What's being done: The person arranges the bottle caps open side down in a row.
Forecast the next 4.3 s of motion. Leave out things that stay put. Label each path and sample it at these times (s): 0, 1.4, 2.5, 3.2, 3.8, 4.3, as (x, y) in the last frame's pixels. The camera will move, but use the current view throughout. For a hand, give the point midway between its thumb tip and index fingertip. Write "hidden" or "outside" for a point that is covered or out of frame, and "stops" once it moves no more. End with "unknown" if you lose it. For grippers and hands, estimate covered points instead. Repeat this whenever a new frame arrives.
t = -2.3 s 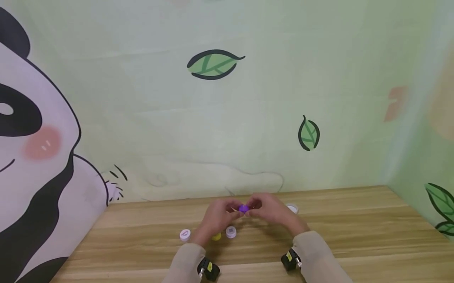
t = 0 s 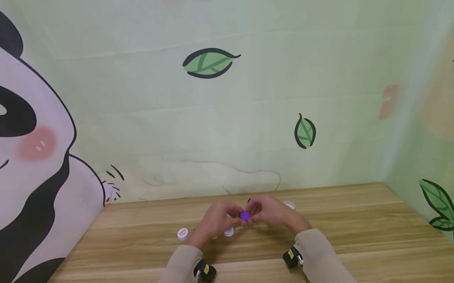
purple bottle cap: (245, 216) (245, 225) stops
left hand: (242, 212) (240, 219) (241, 215) (243, 201) stops
right hand: (243, 212) (243, 218) (243, 216) (252, 196) (248, 199) (249, 200)

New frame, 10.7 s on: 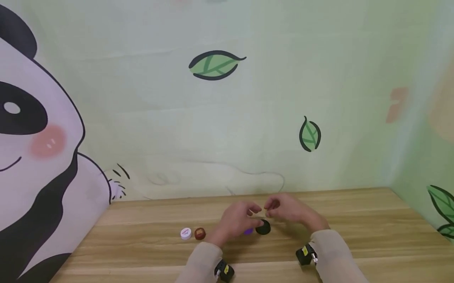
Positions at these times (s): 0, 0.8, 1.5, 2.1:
left hand: (257, 210) (264, 199) (263, 200) (262, 203)
right hand: (260, 207) (267, 197) (268, 199) (267, 204)

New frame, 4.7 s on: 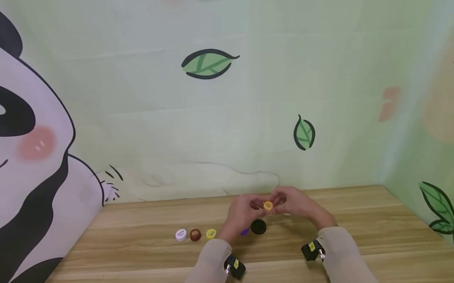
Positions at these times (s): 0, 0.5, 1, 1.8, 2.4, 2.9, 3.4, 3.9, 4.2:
orange bottle cap: (268, 206) (270, 210) (272, 216) (273, 222) stops
left hand: (263, 201) (263, 205) (265, 212) (266, 218) (266, 219) (266, 220) (267, 217) (267, 209) (269, 204)
right hand: (264, 202) (267, 206) (270, 212) (270, 217) (270, 219) (271, 219) (272, 217) (272, 208) (274, 201)

